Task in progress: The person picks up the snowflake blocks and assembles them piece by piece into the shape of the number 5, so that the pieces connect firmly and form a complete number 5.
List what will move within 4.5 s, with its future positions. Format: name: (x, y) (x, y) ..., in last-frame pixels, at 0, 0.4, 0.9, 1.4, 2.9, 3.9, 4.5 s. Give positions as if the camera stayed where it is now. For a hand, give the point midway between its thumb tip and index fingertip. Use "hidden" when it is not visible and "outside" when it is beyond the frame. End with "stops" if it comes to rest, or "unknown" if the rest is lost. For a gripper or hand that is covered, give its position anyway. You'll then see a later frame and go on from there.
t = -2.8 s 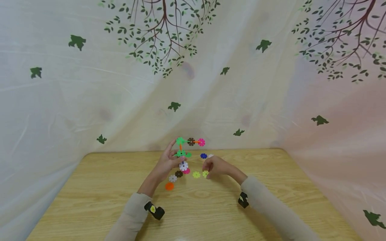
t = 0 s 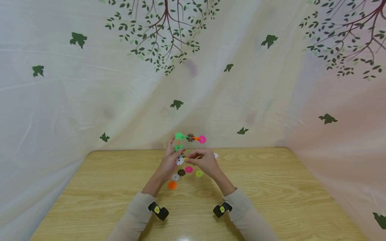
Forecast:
yellow snowflake block: (199, 173) (199, 173) (199, 173) (199, 173) (200, 173) (192, 159) (190, 161)
right hand: (187, 159) (187, 159) (187, 158) (189, 158) (200, 173) (193, 157) (192, 158)

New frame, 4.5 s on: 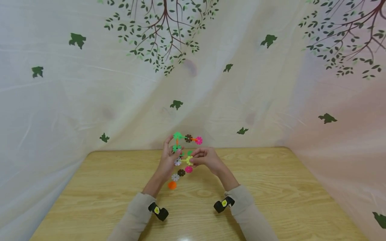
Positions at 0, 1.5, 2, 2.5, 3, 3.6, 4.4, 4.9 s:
right hand: (191, 158) (189, 158) (192, 153) (191, 154) (190, 154) (193, 161) (193, 171) (191, 171)

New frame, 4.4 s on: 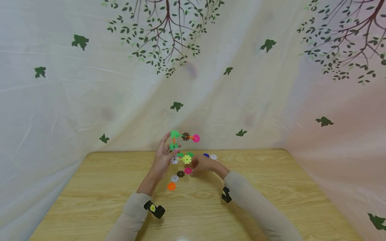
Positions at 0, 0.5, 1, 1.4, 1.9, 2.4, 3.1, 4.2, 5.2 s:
pink snowflake block: (188, 171) (190, 172) (195, 172) (195, 172) (193, 161) (190, 157) (193, 154) stops
left hand: (174, 140) (174, 141) (174, 141) (174, 141) (170, 139) (166, 138) (173, 141) (183, 152) (185, 151)
right hand: (192, 172) (191, 172) (195, 173) (195, 171) (194, 162) (190, 159) (191, 156) stops

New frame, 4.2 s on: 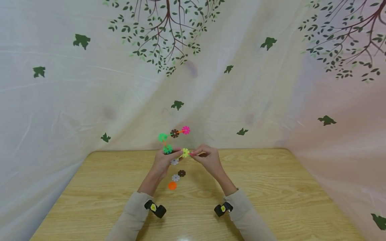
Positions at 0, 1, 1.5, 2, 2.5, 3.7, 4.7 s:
multicolored snowflake block assembly: (168, 149) (170, 149) (165, 147) (157, 145) (159, 145) stops
yellow snowflake block: (186, 153) (187, 151) (182, 149) (174, 146) (176, 148) stops
pink snowflake block: (193, 153) (193, 152) (189, 152) (180, 148) (181, 151) (185, 154) (184, 150)
brown snowflake block: (182, 173) (182, 173) (182, 173) (182, 173) (180, 171) (194, 152) (191, 151)
left hand: (183, 151) (185, 150) (182, 149) (173, 146) (175, 147) (178, 150) (177, 147)
right hand: (191, 155) (192, 153) (189, 153) (184, 168) (181, 171) (195, 151) (193, 151)

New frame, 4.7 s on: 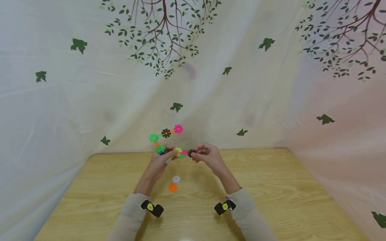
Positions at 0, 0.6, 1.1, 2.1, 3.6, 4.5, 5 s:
multicolored snowflake block assembly: (160, 149) (161, 149) (163, 149) (162, 148) (162, 156) (172, 166) (175, 180)
yellow snowflake block: (179, 151) (180, 151) (179, 150) (178, 151) (177, 153) (185, 158) (186, 169)
pink snowflake block: (185, 153) (185, 153) (186, 151) (185, 153) (184, 153) (191, 155) (190, 165)
brown snowflake block: (191, 153) (192, 153) (192, 151) (190, 154) (189, 154) (197, 153) (194, 162)
left hand: (177, 150) (178, 150) (181, 151) (180, 151) (168, 139) (170, 153) (167, 171)

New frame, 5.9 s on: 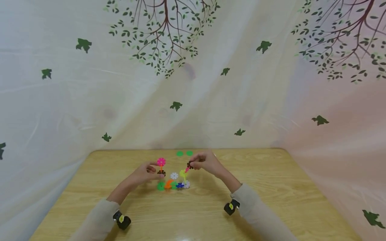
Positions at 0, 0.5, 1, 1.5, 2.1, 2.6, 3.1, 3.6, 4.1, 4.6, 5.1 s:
white snowflake block: hidden hidden (213, 155) (213, 155) (213, 155) (213, 156) (213, 159) (216, 163) (210, 161) (197, 157) (195, 157)
left hand: (163, 170) (185, 159) (187, 163) (187, 161) (185, 162) (186, 163) (187, 163) (188, 163) (188, 161) stops
right hand: (191, 163) (191, 163) (190, 161) (198, 151) (212, 153) (213, 155) (213, 159) (216, 163) (210, 159) (199, 155) (196, 157)

